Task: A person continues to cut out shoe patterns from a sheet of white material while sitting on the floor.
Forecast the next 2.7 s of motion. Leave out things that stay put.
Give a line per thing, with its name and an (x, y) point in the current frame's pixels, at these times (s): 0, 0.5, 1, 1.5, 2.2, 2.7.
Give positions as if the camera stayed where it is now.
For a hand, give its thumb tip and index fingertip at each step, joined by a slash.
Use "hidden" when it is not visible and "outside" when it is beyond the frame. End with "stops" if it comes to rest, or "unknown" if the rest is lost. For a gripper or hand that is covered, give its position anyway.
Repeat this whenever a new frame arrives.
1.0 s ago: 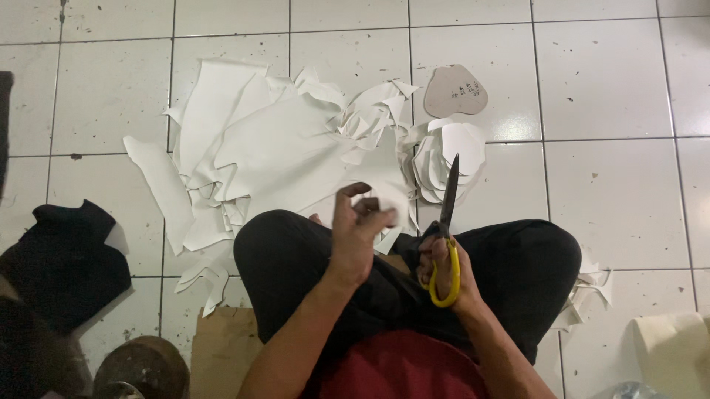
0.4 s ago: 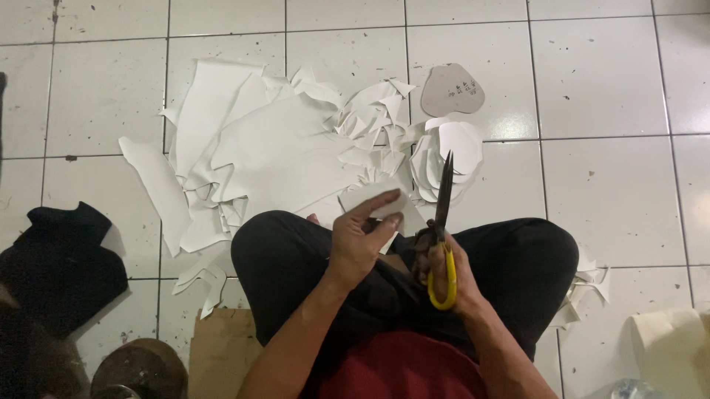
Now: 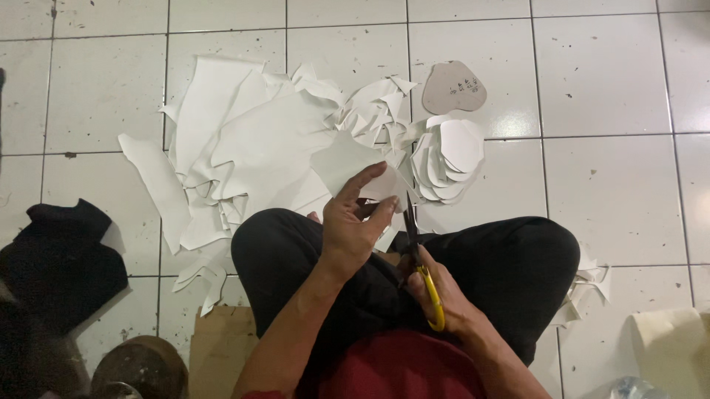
small piece of white material: (364, 177) (371, 187) (380, 190) (371, 181) (374, 188) (376, 188)
left hand: (395, 207)/(387, 173) (398, 213)/(389, 175) (410, 224)/(403, 182) (392, 210)/(385, 172) stops
right hand: (412, 284)/(403, 280) (410, 271)/(406, 278) (413, 264)/(402, 266) (412, 272)/(403, 286) (411, 263)/(403, 272) (411, 266)/(405, 281)

